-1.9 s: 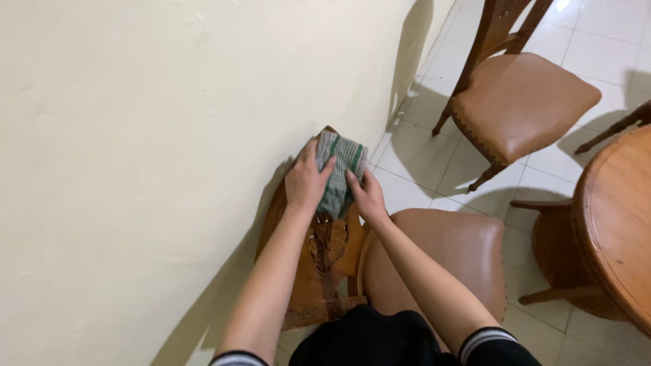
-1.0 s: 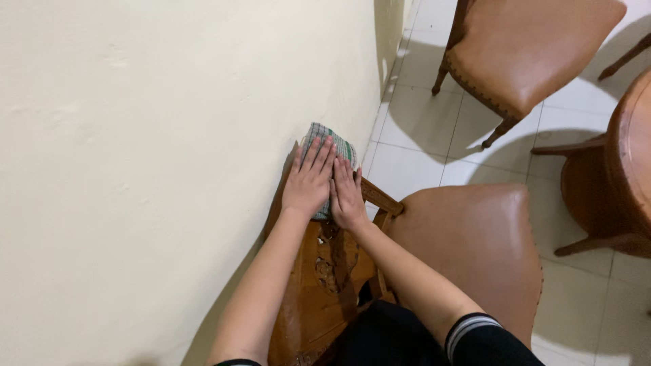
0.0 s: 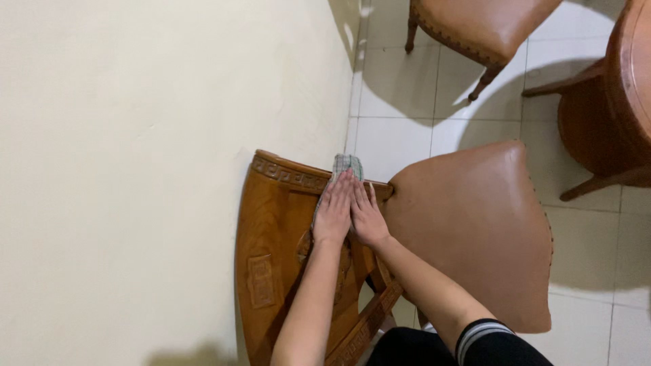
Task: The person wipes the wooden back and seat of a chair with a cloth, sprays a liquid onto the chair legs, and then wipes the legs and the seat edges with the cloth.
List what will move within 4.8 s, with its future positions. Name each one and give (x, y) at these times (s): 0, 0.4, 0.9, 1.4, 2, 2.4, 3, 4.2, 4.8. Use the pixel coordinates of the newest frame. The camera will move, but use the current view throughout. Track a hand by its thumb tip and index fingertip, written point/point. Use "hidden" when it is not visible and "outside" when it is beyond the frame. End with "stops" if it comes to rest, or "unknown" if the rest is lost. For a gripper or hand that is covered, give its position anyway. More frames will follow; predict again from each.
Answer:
green and grey striped cloth: (345, 183) (368, 186) (367, 184) (352, 197) (344, 198) (350, 188) (380, 196) (367, 259) (368, 226)
left hand: (344, 204)/(350, 178) (367, 206)/(373, 184) (356, 208)/(367, 182) (326, 201)/(335, 177) (331, 190)/(358, 164) (350, 203)/(360, 176) (376, 217)/(390, 196) (379, 282)/(379, 266) (375, 246)/(379, 227)
right hand: (348, 213)/(351, 185) (368, 215)/(369, 191) (348, 213)/(364, 185) (350, 200)/(372, 166) (350, 192)/(364, 166) (349, 195)/(361, 174) (381, 208)/(389, 194) (382, 275)/(380, 263) (376, 238)/(378, 222)

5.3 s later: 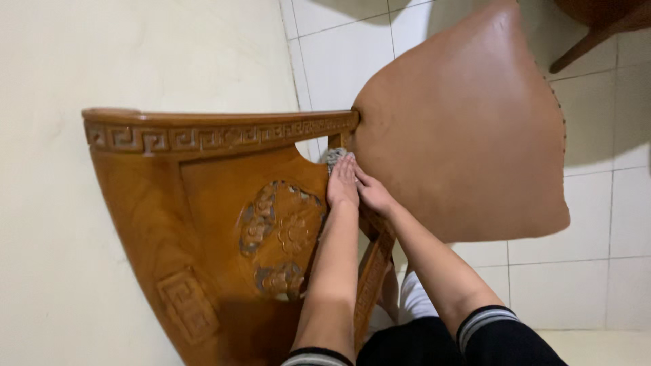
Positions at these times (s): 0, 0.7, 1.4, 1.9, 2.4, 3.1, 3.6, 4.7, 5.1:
green and grey striped cloth: (337, 162) (372, 218) (371, 233) (367, 224) (355, 271) (372, 219) (372, 229) outside outside
left hand: (353, 186)/(354, 165) (395, 239)/(390, 224) (404, 247)/(387, 216) (397, 234)/(387, 214) (390, 314)/(373, 280) (402, 237)/(387, 210) (403, 247)/(392, 221) outside outside
right hand: (354, 178)/(353, 161) (401, 229)/(394, 221) (397, 238)/(396, 214) (391, 239)/(381, 214) (370, 298)/(366, 261) (379, 224)/(376, 210) (374, 249)/(376, 226) outside outside

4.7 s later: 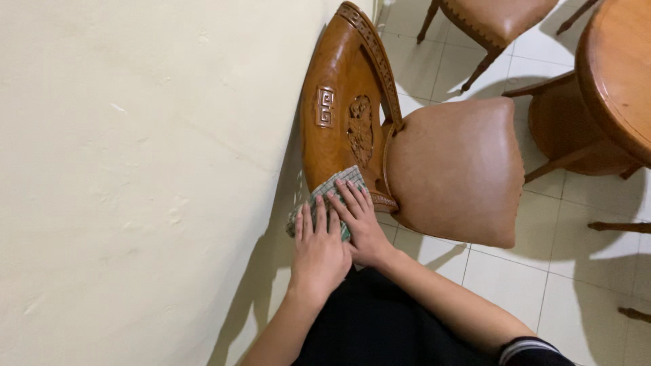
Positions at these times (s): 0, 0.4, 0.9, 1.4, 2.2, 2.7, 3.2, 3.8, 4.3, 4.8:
green and grey striped cloth: (328, 203) (333, 202) (354, 211) (348, 217) (357, 221) (375, 233) (382, 232) (363, 217) (337, 211) (361, 215)
left hand: (346, 233)/(330, 200) (355, 236)/(357, 196) (367, 250)/(374, 215) (330, 243)/(352, 224) (334, 250)/(353, 230) (361, 248)/(368, 234) (362, 251)/(364, 240) (361, 248)/(371, 223) (334, 244)/(331, 220) (348, 244)/(361, 221)
right hand: (332, 234)/(333, 193) (361, 226)/(359, 194) (373, 245)/(377, 208) (355, 228)/(348, 227) (367, 224)/(358, 222) (382, 229)/(376, 224) (384, 229)/(377, 230) (369, 225)/(364, 226) (340, 222)/(333, 222) (361, 219)/(354, 214)

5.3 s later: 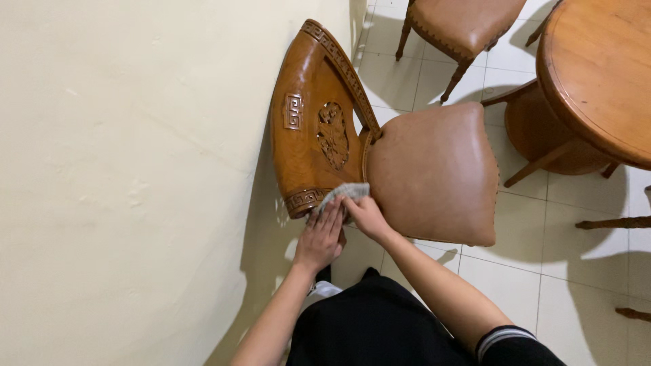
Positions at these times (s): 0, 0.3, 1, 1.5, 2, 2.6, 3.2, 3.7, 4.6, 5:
green and grey striped cloth: (343, 196) (339, 195) (339, 189) (338, 191) (333, 183) (332, 190) (403, 259) (428, 255) hidden hidden
left hand: (334, 234)/(339, 204) (341, 212)/(343, 184) (342, 201)/(341, 184) (339, 204)/(341, 188) (332, 191)/(336, 181) (337, 199)/(342, 187) (391, 268)/(401, 240) (367, 192)/(354, 151) (364, 184)/(361, 177) (360, 183)/(354, 181)
right hand: (346, 198)/(339, 208) (358, 192)/(356, 184) (346, 209)/(346, 178) (345, 208)/(347, 179) (336, 204)/(343, 172) (337, 207)/(345, 176) (404, 272)/(405, 252) (442, 271)/(439, 252) (351, 193)/(345, 185) (352, 194)/(344, 189)

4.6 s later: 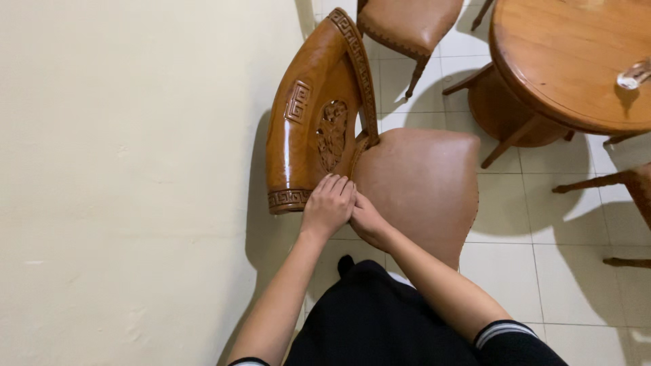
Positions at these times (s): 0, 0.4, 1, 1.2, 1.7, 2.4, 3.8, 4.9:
green and grey striped cloth: hidden hidden hidden hidden hidden (338, 228) (359, 207) (584, 344)
left hand: (352, 191)/(347, 183) (347, 190)/(341, 188) (358, 188)/(348, 192) (361, 186)/(352, 190) (357, 190)/(346, 196) (350, 189)/(336, 195) (374, 204)/(365, 195) (587, 327)/(570, 319)
right hand: (339, 200)/(331, 193) (339, 200)/(331, 196) (351, 205)/(343, 203) (354, 198)/(347, 190) (350, 209)/(342, 206) (336, 208)/(331, 201) (365, 216)/(361, 206) outside/(607, 348)

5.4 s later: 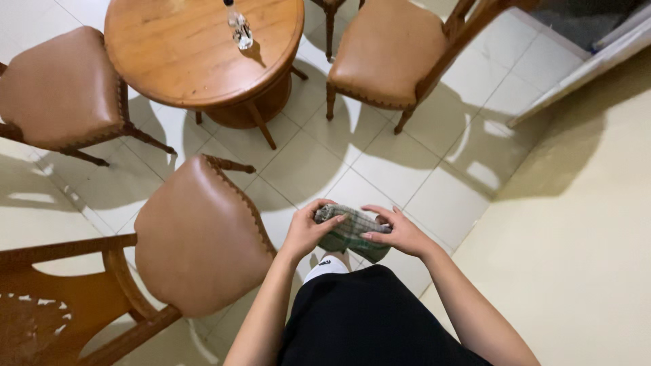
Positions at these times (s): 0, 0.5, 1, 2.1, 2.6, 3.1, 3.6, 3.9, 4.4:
green and grey striped cloth: (352, 230) (347, 181) (334, 108) (289, 87) (256, 82) (252, 72) (256, 75) stops
clear spray bottle with black trigger: (239, 28) (239, 28) (239, 28) (239, 28) (239, 28) (239, 28) (239, 28) (239, 28) (272, 18)
left hand: (343, 217)/(339, 207) (335, 178)/(334, 173) (312, 101)/(312, 104) (277, 88)/(283, 99) (249, 92)/(241, 98) (249, 69)/(247, 71) (248, 49)/(248, 52) (257, 55)/(257, 59) (264, 86)/(263, 93)
right hand: (367, 236)/(366, 215) (360, 168)/(357, 164) (333, 72)/(328, 81) (289, 53)/(289, 64) (260, 58)/(266, 59) (278, 38)/(288, 22) (274, 33)/(276, 8) (277, 29)/outside (265, 19)/(259, 2)

